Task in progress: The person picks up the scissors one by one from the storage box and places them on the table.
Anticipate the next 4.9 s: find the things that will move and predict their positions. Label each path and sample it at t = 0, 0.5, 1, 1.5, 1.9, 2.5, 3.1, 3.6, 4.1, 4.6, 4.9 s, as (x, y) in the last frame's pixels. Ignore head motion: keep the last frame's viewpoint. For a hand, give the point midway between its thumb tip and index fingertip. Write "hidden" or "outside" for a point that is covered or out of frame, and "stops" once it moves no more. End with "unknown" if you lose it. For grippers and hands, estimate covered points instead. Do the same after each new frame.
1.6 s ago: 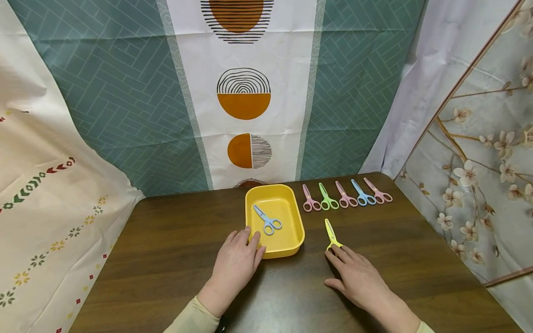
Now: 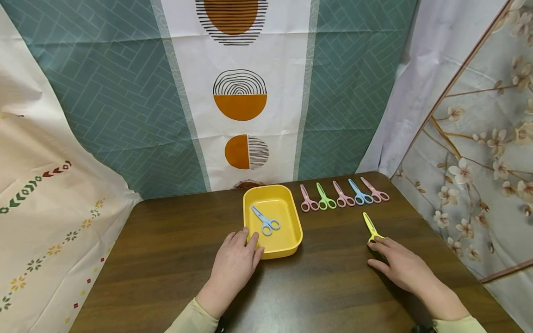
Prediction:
yellow scissors: (372, 230) (391, 228) (400, 225) stops
right hand: (367, 255) (385, 249) (395, 245) (397, 243) (397, 242) (396, 242) (380, 234) (349, 234) (325, 236) (304, 232) (294, 228)

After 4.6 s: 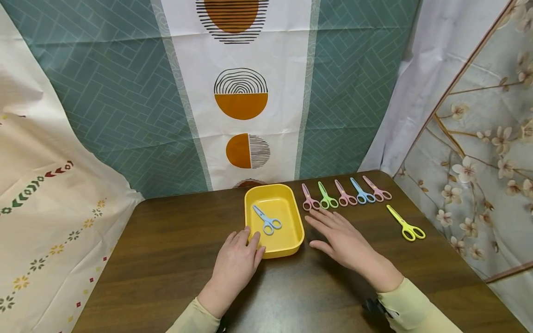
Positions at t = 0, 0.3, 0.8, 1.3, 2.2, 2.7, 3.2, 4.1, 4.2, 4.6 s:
right hand: (306, 231) (295, 228) (274, 228) (263, 229) stops

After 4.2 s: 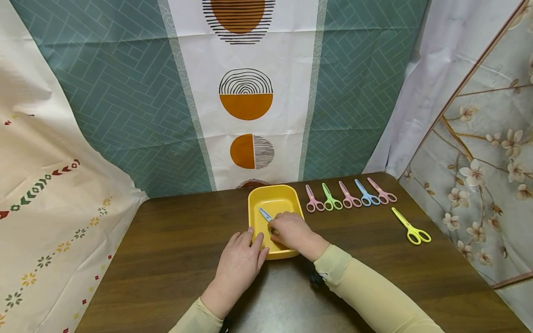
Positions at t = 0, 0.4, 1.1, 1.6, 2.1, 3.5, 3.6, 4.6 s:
light blue scissors: (270, 219) (270, 219) (273, 216) (281, 213) (296, 212) (338, 232) (339, 234) (339, 240)
right hand: (268, 235) (268, 233) (271, 228) (278, 226) (293, 226) (334, 244) (335, 247) (335, 255)

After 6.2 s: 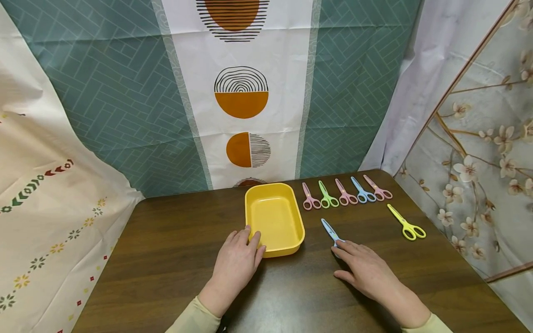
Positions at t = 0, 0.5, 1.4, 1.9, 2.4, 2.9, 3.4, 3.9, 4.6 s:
light blue scissors: (336, 238) (343, 236) (370, 230) (379, 227) (384, 224) stops
right hand: (331, 262) (337, 259) (362, 251) (372, 245) (377, 242) (380, 241) (380, 242) (394, 236) unknown

